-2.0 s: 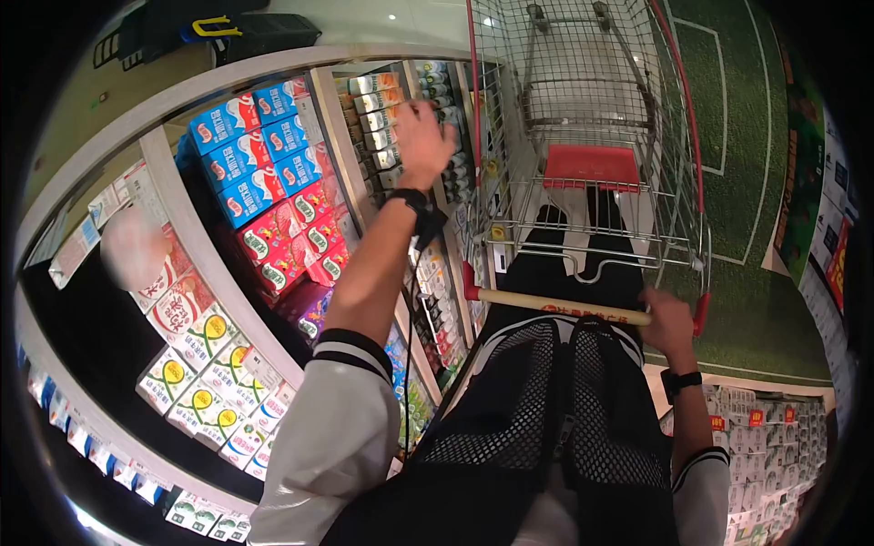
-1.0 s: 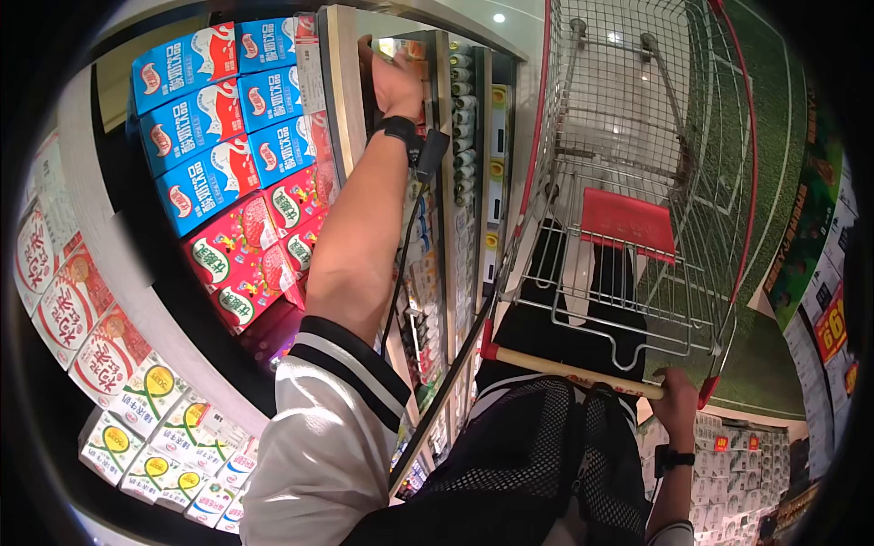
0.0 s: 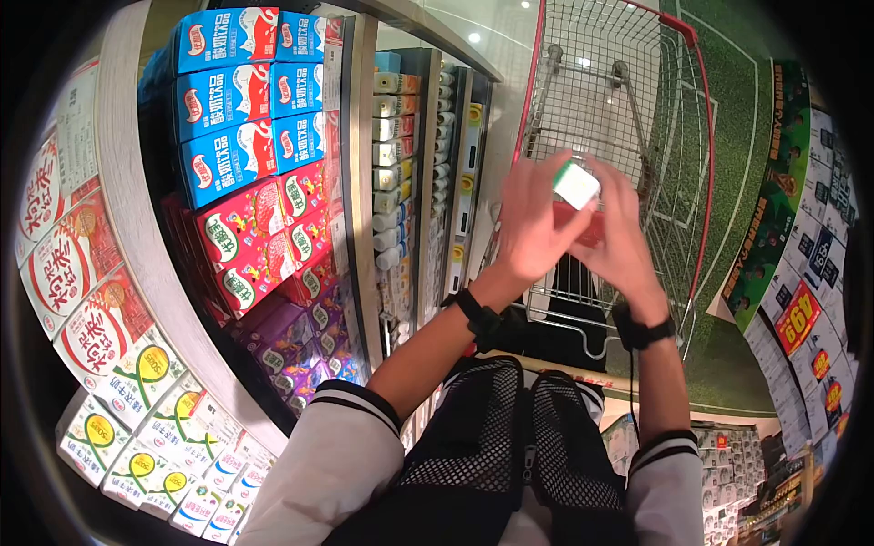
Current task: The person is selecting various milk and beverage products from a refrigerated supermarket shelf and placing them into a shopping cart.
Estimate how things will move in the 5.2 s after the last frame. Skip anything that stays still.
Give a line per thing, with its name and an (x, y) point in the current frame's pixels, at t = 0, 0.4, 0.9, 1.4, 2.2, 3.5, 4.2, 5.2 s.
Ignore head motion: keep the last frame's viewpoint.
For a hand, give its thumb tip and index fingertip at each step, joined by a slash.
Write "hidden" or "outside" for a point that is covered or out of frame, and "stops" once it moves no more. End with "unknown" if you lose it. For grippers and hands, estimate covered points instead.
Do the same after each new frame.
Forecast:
metal shopping cart with red trim: (601, 205) (601, 205) (602, 200) (589, 198) (585, 205) (592, 207) (584, 203) (572, 200)
white and orange drink carton: (575, 186) (614, 171) (629, 172) (616, 170) (622, 181) stops
white and orange drink carton: (393, 85) (393, 85) (393, 85) (393, 85) (392, 72) (521, 77) (573, 164) (580, 162)
left hand: (582, 198)/(558, 148) (534, 144)/(494, 115) (524, 169)/(517, 167) (518, 168)/(512, 163) (532, 178)/(522, 175) (518, 174)/(511, 167) stops
right hand: (587, 227)/(605, 176) (600, 180)/(612, 156) (615, 170)/(636, 165) (610, 173)/(631, 164) (412, 94)/(389, 73) (532, 104)/(554, 74) (579, 162)/(595, 162) (577, 168)/(596, 161)

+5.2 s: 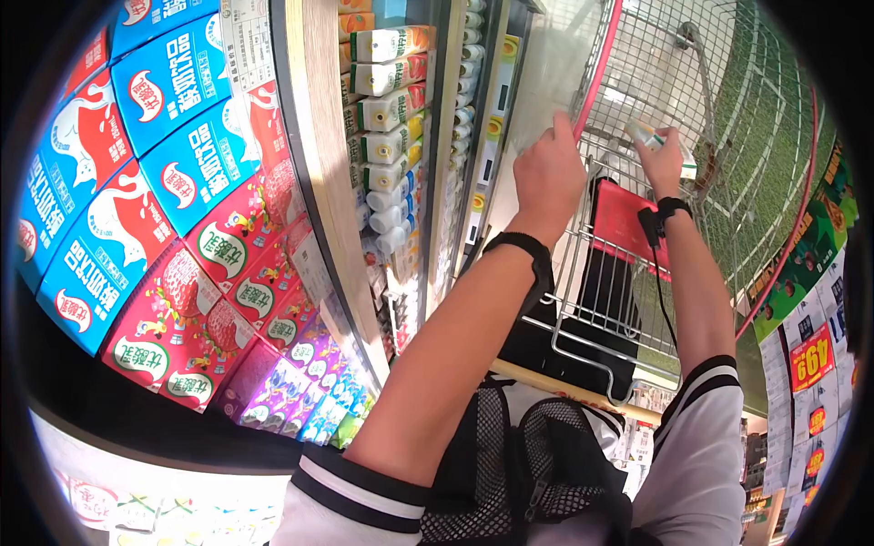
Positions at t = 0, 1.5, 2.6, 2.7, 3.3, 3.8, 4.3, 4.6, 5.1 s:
white and pink drink carton: (393, 75) (382, 91) (635, 154) (700, 151) (662, 137) (654, 149) (646, 160) stops
white and pink drink carton: (393, 108) (393, 108) (393, 108) (393, 108) (393, 108) (393, 108) (386, 107) (403, 112) (717, 129)
left hand: (569, 142)/(562, 132) (591, 160)/(564, 133) (585, 150)/(574, 125) (569, 148)/(564, 137) (566, 144)/(561, 135) (570, 148)/(563, 135) (584, 159)/(563, 132) (582, 158)/(563, 136) (568, 146)/(562, 138)
right hand: (636, 138)/(660, 135) (382, 94)/(383, 88) (648, 193)/(689, 126) (711, 173)/(754, 146) (657, 143)/(671, 131) (606, 82)/(603, 71) (412, 118)/(385, 113) (413, 127)/(379, 98) (688, 154)/(728, 145)

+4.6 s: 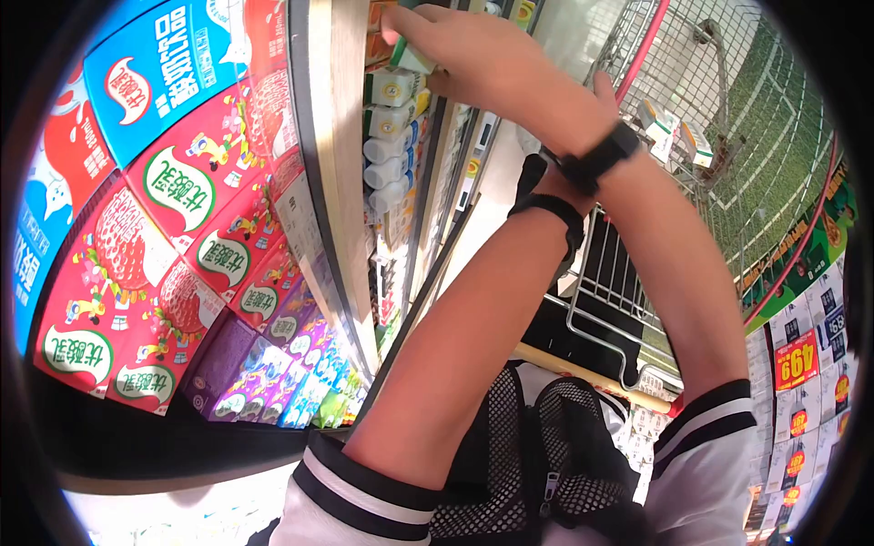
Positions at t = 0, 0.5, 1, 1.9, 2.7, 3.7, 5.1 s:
metal shopping cart with red trim: (665, 184) (665, 192) (667, 190) (673, 203) (684, 234) (630, 288) (649, 260)
white and pink drink carton: (414, 56) (734, 124) (681, 110) (651, 171) stops
left hand: (615, 125)/(599, 99) (603, 110)/(597, 100) (600, 110)/(594, 97) (609, 134)/(582, 123) (539, 259)/(516, 224) (506, 311)/(503, 307) (557, 222)/(544, 209)
right hand: (442, 59)/(405, 20) (729, 140)/(766, 141) (669, 111)/(687, 106) (722, 300)/(725, 299) (716, 338)/(717, 334) (681, 356)/(679, 357) (686, 363)/(702, 355)

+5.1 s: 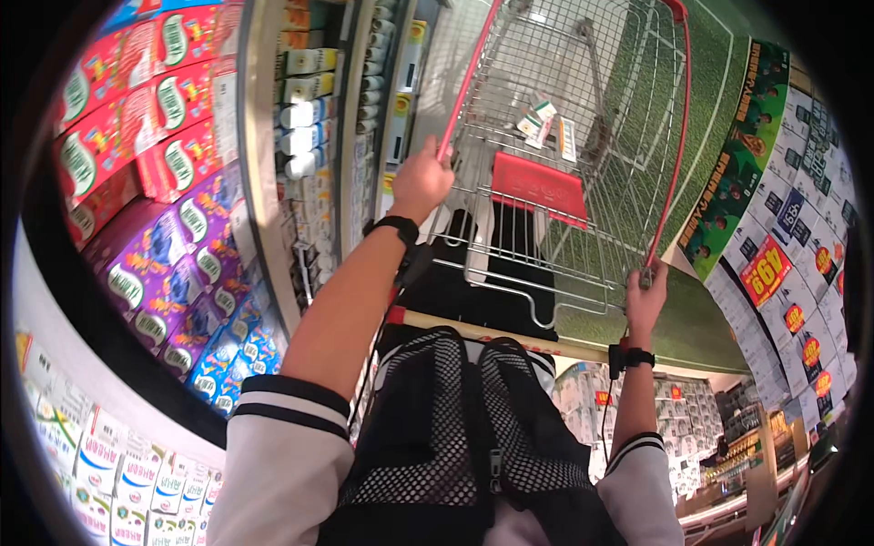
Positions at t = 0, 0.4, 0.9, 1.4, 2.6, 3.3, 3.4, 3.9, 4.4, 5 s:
metal shopping cart with red trim: (549, 168) (549, 162) (539, 163) (535, 173) (523, 173) (526, 173) (527, 175) (531, 174) stops
white and orange drink carton: (565, 138) (565, 138) (565, 137) (557, 144) (537, 152) stops
white and lime green drink carton: (311, 61) (311, 61) (311, 61) (311, 61) (302, 87) (302, 81) (300, 80) (346, 68) (576, 89) (566, 150)
left hand: (448, 153)/(437, 150) (450, 154)/(437, 150) (447, 164)/(438, 158) (448, 172)/(436, 160) (443, 187)/(439, 181) (446, 184)/(441, 190) (447, 185)/(443, 190) (444, 185)/(442, 170) (448, 178)/(438, 173) (447, 177)/(438, 173)
right hand: (639, 272)/(652, 259) (580, 162)/(588, 143) (566, 139)/(573, 139) (559, 154)/(565, 149) (302, 100)/(283, 62) (303, 107)/(297, 67) (298, 99)/(290, 54) (373, 70)/(388, 29) (599, 102)/(625, 93) (575, 158)/(602, 164)

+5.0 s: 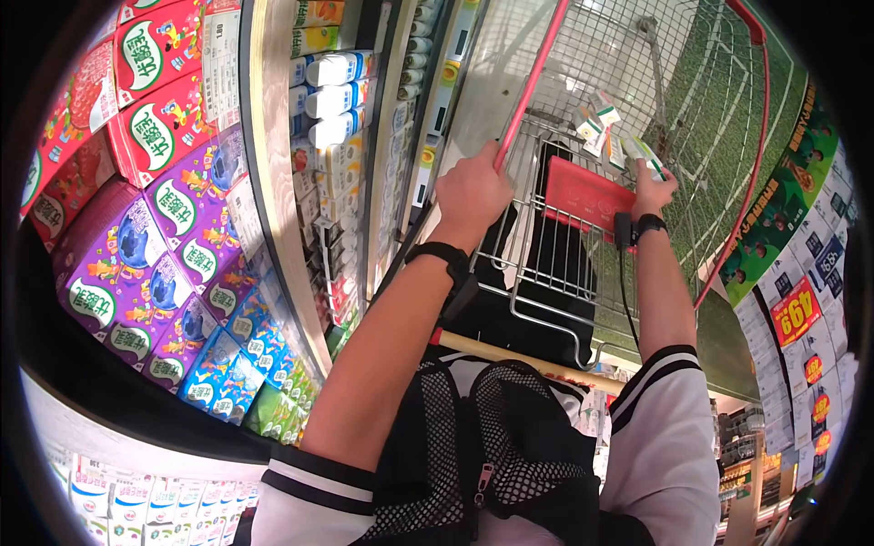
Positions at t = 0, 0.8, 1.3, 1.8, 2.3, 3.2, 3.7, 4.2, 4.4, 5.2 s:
metal shopping cart with red trim: (601, 184) (592, 176) (599, 177) (599, 176) (598, 179) (600, 174) (597, 178) (602, 182) (597, 183) (598, 206)
white bottle with blue label: (337, 68) (337, 68) (337, 68) (337, 68) (323, 73) (653, 75) (653, 144) (650, 144) (649, 145) (646, 161)
left hand: (503, 164)/(492, 156) (502, 165)/(493, 157) (503, 166)/(493, 160) (503, 163)/(495, 153) (509, 181)/(495, 158) (505, 159)/(496, 153) (504, 158)/(496, 153) (507, 160)/(499, 151) (497, 166)/(495, 152) (479, 241)/(460, 211)
right hand: (639, 160)/(665, 172) (630, 152)/(635, 154) (569, 76)/(568, 66) (459, 77)/(454, 68) (342, 79)/(314, 66) (664, 97)/(700, 102) (649, 144)/(666, 144) (648, 150)/(657, 146) (658, 150)/(664, 144) (696, 314)/(717, 307)

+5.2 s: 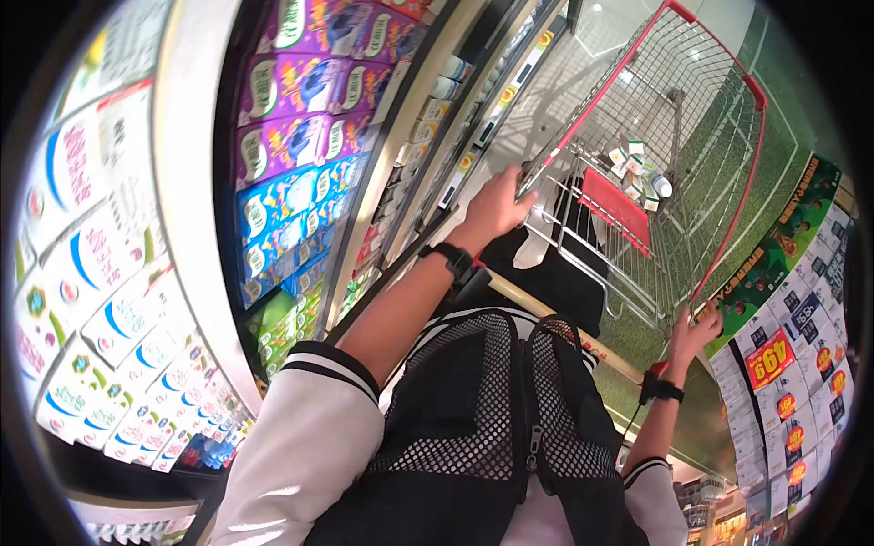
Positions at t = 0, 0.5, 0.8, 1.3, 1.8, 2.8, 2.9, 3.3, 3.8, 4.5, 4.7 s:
metal shopping cart with red trim: (625, 195) (620, 216) (624, 227) (636, 225) (621, 235) (605, 223) (609, 222) (606, 224) (607, 224) stops
left hand: (538, 195)/(525, 173) (513, 224)/(501, 218) (509, 233)/(485, 241) (514, 220)/(488, 235) (501, 245)/(480, 255) (493, 258)/(483, 262) (494, 259)/(485, 259) (493, 268)/(487, 260) (493, 267)/(487, 259) (492, 271)/(487, 261) (494, 263)/(486, 252)
right hand: (690, 307)/(708, 303) (670, 332)/(678, 331) (671, 333)/(673, 330) (672, 329)/(676, 328) (663, 340)/(666, 340) (434, 157)/(413, 131) (431, 150)/(409, 123) (427, 137)/(413, 113) (427, 138)/(415, 113) (418, 153)/(414, 128) (422, 155)/(415, 125)

